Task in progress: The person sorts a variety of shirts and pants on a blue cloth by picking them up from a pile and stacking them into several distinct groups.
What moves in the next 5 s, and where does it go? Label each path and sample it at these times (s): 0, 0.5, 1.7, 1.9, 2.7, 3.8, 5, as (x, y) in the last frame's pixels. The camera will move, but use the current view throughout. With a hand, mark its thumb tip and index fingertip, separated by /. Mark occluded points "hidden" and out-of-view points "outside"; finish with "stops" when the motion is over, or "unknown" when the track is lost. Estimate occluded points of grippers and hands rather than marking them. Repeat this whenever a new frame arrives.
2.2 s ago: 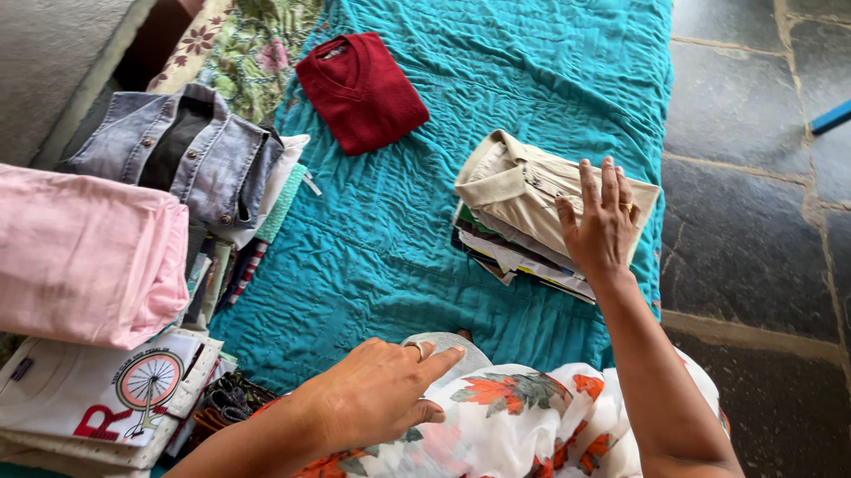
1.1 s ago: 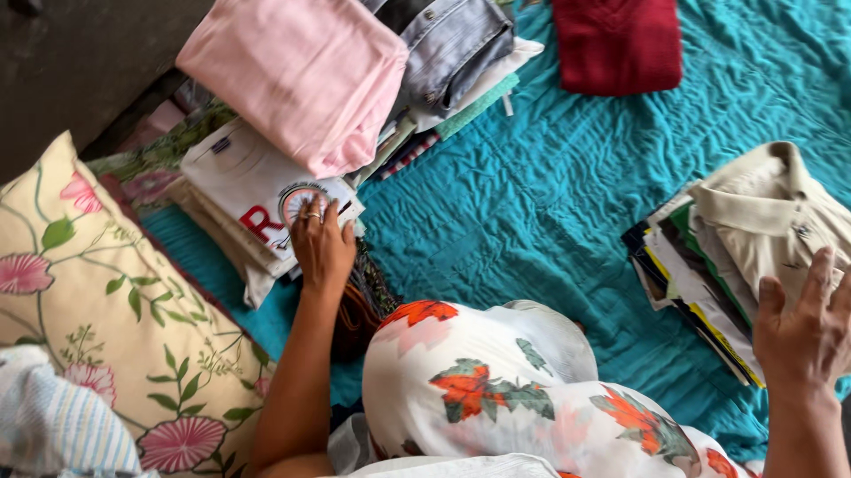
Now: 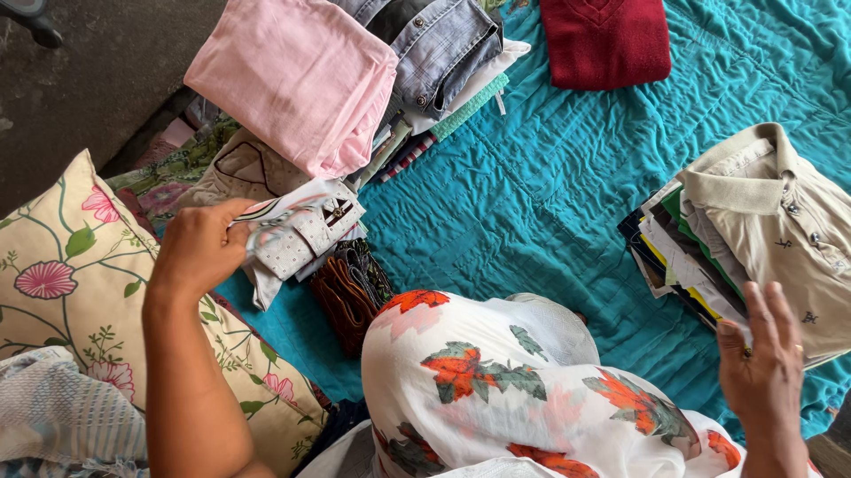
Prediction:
white T-shirt with bicycle wheel print: (277, 210) (518, 220) (798, 261) (796, 262) (825, 251) (785, 248) (766, 248)
left hand: (243, 227)/(252, 203) (471, 216)/(499, 194) (627, 328)/(643, 298) (679, 266)/(688, 233) (754, 258)/(764, 227) (675, 217)/(685, 214) (765, 262)/(729, 235)
right hand: (724, 320)/(752, 288) (682, 364)/(663, 313) (838, 312)/(847, 291) (831, 305)/(839, 294) outside (827, 322)/outside (824, 321)/(850, 332)

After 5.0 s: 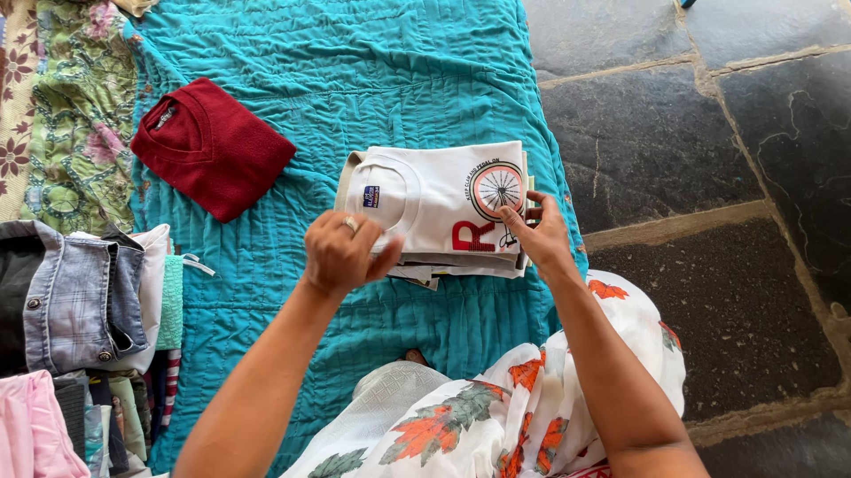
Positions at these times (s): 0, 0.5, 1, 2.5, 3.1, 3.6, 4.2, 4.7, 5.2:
folded pink pants: (35, 429) (35, 429) (35, 429) (35, 429) (35, 429) outside outside outside (30, 308)
left hand: (406, 243)/(375, 244) (433, 235)/(422, 188) (445, 214)/(430, 171) (317, 310)/(316, 253) (215, 431)/(174, 401) outside outside outside outside
right hand: (503, 212)/(529, 195) (515, 207)/(534, 188) (478, 174)/(492, 139) (444, 209)/(453, 178) (451, 205)/(464, 175) (456, 209)/(463, 178) (472, 208)/(482, 180) (493, 205)/(497, 181) (477, 214)/(489, 189)

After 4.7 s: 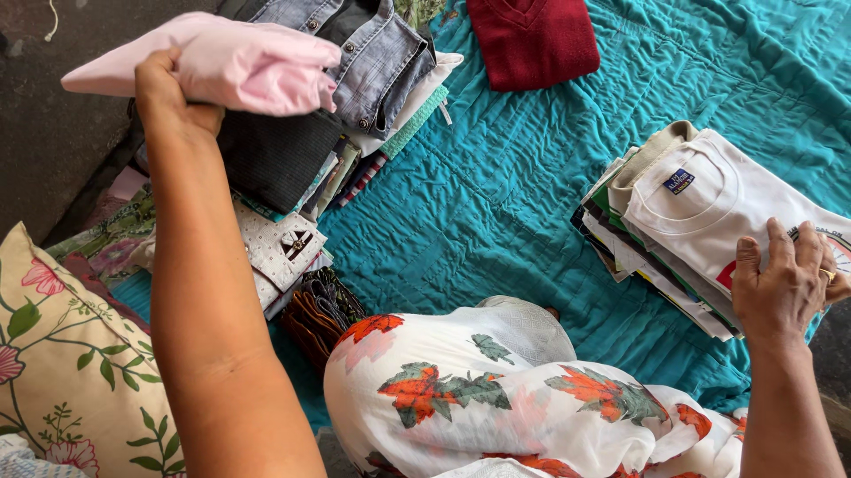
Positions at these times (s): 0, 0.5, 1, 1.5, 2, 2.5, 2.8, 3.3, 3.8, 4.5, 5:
folded pink pants: (219, 64) (372, 49) (502, 88) (544, 14) stops
dark grey ribbed shirt: (277, 153) (277, 153) (277, 153) (277, 153) (277, 153) (260, 75) (245, 29) (661, 86) outside (772, 225) (786, 218)
left hand: (173, 45)/(196, 41) (334, 22)/(356, 19) (505, 63)/(499, 59) (474, 11)/(452, 13) (383, 158)/(372, 119) (300, 150)/(284, 120) (204, 52)/(188, 27) (374, 68)/(354, 60) (622, 309)/(640, 279) (641, 262)/(661, 217) (642, 239)/(724, 199)
right hand: (752, 259)/(776, 241) (745, 255)/(771, 242) (727, 259)/(754, 242) (727, 268)/(754, 244) (743, 262)/(771, 247) (754, 283)/(784, 269) (754, 290)/(783, 274) (679, 316)/(657, 274) (603, 311)/(606, 266) (792, 264)/(791, 243) (802, 254)/(838, 231)

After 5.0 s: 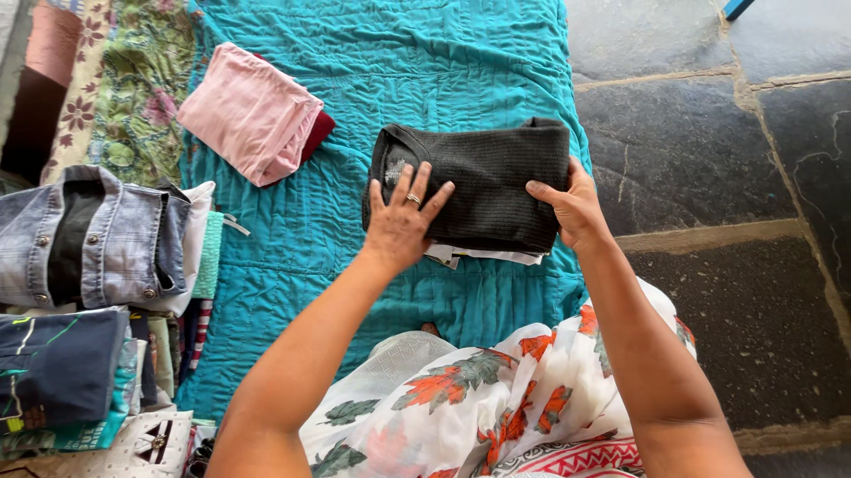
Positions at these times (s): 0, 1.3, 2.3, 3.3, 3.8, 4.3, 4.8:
navy shirt with teal collar and light bulb print: (56, 365) (56, 365) outside (270, 340) (394, 289) (432, 232) (458, 180)
left hand: (432, 241)/(452, 182) (306, 303)/(301, 241) (118, 361)/(85, 350) (239, 335)/(238, 319) (455, 464)/(447, 432) (426, 266)/(419, 227) (447, 188)/(438, 149)
right hand: (529, 184)/(541, 152) (464, 179)/(470, 144) (477, 228)/(487, 192) (410, 348)/(367, 304) (419, 302)/(406, 253) (519, 261)/(485, 192) (529, 171)/(548, 128)

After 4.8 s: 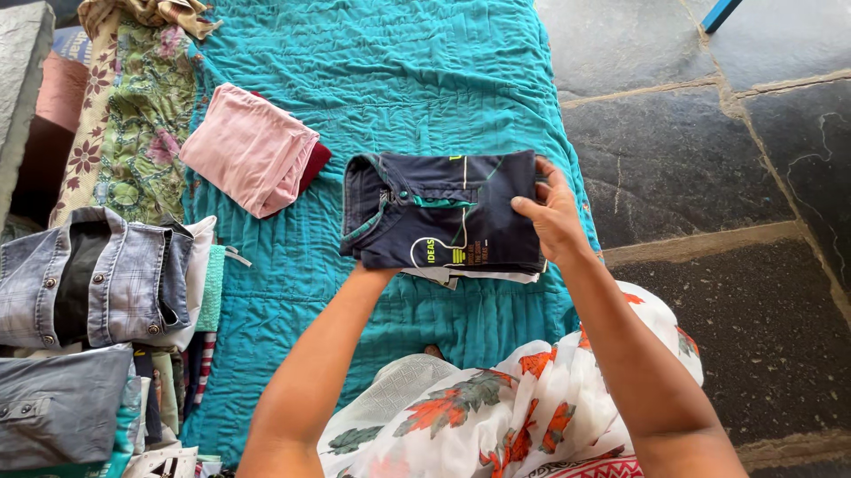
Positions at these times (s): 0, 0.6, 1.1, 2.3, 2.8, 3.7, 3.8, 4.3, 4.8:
dark grey ribbed shirt: (449, 224) (449, 224) (449, 224) (449, 224) (449, 224) (414, 243) (414, 238) (401, 198) (437, 183)
navy shirt with teal collar and light bulb print: (445, 212) (458, 208) (450, 207) (450, 207) (450, 207) (454, 190) (463, 187) (480, 179) (501, 175)
stack of folded shirts with beige polo: (459, 276) (459, 276) (459, 276) (459, 276) (421, 269) (408, 252) (406, 251) (409, 231) (418, 215)
left hand: (434, 221)/(423, 184) (366, 222)/(362, 184) (430, 201)/(414, 162) (335, 180)/(329, 169) (372, 245)/(381, 254) (374, 235)/(394, 237) (376, 235)/(396, 235) (389, 234)/(408, 235) (410, 232)/(422, 232)
right hand: (514, 201)/(530, 158) (541, 198)/(564, 156) (461, 198)/(474, 159) (444, 193)/(452, 165) (439, 191)/(445, 163) (462, 181)/(464, 157) (471, 180)/(472, 157) (493, 174)/(494, 151) (523, 175)/(524, 155)

